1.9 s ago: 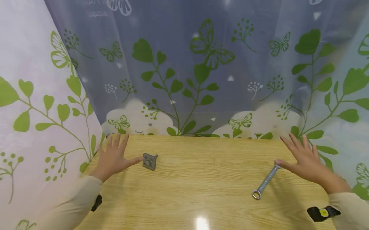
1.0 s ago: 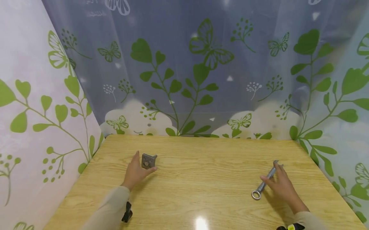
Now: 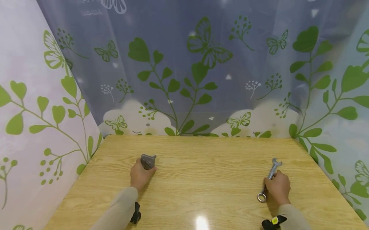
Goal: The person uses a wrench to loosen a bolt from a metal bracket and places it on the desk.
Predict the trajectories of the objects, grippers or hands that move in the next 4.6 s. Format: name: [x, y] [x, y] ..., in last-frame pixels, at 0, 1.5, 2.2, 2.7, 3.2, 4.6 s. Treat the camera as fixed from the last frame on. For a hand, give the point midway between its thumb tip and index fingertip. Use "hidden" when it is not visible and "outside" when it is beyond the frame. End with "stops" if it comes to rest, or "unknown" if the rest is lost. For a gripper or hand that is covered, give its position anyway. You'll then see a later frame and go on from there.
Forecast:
gray metal bracket with bolt: [148, 162] [147, 156] [151, 153] [157, 154] [164, 153] [181, 159]
silver combination wrench: [269, 180] [270, 175] [251, 171] [240, 170] [228, 171] [206, 174]
left hand: [151, 161] [149, 155] [151, 151] [159, 152] [164, 150] [183, 156]
right hand: [265, 176] [267, 175] [247, 169] [236, 169] [225, 170] [204, 173]

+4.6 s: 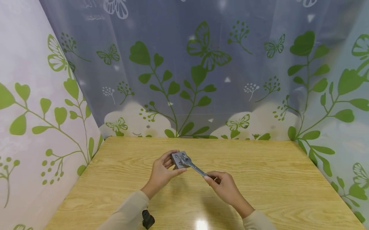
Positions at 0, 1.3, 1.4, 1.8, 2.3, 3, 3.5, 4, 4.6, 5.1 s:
gray metal bracket with bolt: [180, 160] [182, 162] [182, 162] [183, 161] [184, 162] [192, 172] [193, 177] [186, 167] [183, 162] [182, 162]
silver combination wrench: [205, 175] [201, 178] [201, 178] [201, 177] [204, 176] [212, 163] [211, 161] [222, 161] [208, 172] [203, 175]
left hand: [182, 157] [183, 159] [183, 159] [184, 158] [186, 158] [191, 167] [193, 171] [187, 163] [184, 158] [185, 158]
right hand: [203, 174] [200, 176] [200, 176] [199, 176] [202, 174] [207, 161] [208, 160] [215, 160] [206, 170] [201, 173]

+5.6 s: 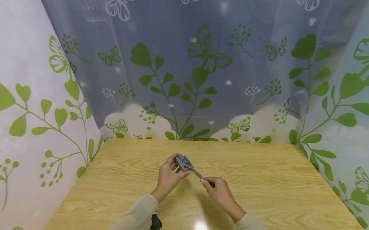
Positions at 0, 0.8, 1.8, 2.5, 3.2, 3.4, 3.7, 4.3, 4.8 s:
gray metal bracket with bolt: [183, 164] [188, 166] [198, 183] [187, 172] [184, 165] stops
silver combination wrench: [202, 178] [209, 174] [213, 167] [224, 165] [213, 174] [209, 176] [205, 177] [203, 182] [204, 180]
left hand: [185, 160] [189, 162] [198, 177] [187, 167] [184, 160] stops
right hand: [200, 177] [206, 172] [211, 165] [220, 164] [210, 173] [207, 174] [202, 176] [200, 182] [202, 178]

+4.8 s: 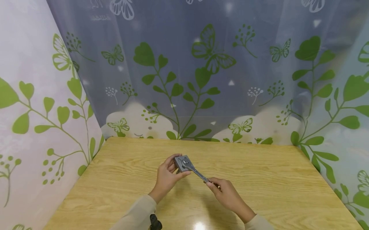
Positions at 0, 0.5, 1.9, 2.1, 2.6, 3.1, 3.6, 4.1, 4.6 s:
gray metal bracket with bolt: [183, 164] [187, 168] [188, 171] [186, 167] [183, 165] stops
silver combination wrench: [206, 181] [211, 175] [223, 171] [219, 172] [207, 178] [201, 182] [200, 181] [201, 182] [204, 182]
right hand: [204, 178] [209, 173] [221, 169] [219, 172] [206, 177] [201, 182] [199, 181] [200, 181] [203, 181]

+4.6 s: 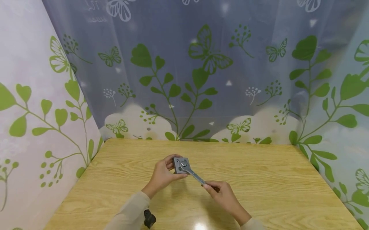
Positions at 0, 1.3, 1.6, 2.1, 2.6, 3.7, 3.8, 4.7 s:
gray metal bracket with bolt: [182, 165] [189, 183] [186, 181] [185, 171] [183, 169] [186, 169] [186, 170] [193, 185]
silver combination wrench: [202, 182] [211, 169] [216, 171] [217, 176] [207, 183] [207, 183] [209, 183] [211, 169]
left hand: [185, 163] [191, 179] [188, 177] [186, 168] [185, 165] [188, 166] [188, 167] [195, 181]
right hand: [201, 181] [210, 165] [215, 167] [216, 174] [207, 183] [207, 183] [209, 181] [210, 165]

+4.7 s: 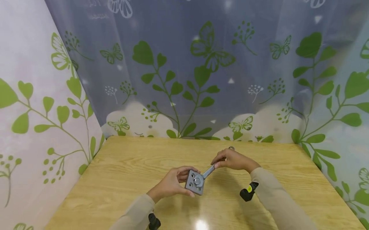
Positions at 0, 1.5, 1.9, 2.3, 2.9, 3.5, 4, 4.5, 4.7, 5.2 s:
gray metal bracket with bolt: [195, 183] [186, 168] [185, 167] [185, 167] [188, 168] [192, 174] [196, 184] [191, 176] [190, 173] [184, 168]
silver combination wrench: [213, 167] [215, 178] [208, 182] [206, 183] [210, 181] [214, 167] [212, 166] [225, 166] [226, 168] [215, 178]
left hand: [196, 179] [188, 165] [187, 163] [189, 163] [190, 164] [193, 172] [198, 180] [193, 173] [191, 169] [187, 163]
right hand: [211, 163] [214, 178] [208, 182] [206, 183] [209, 179] [212, 165] [212, 163] [222, 163] [222, 166] [213, 176]

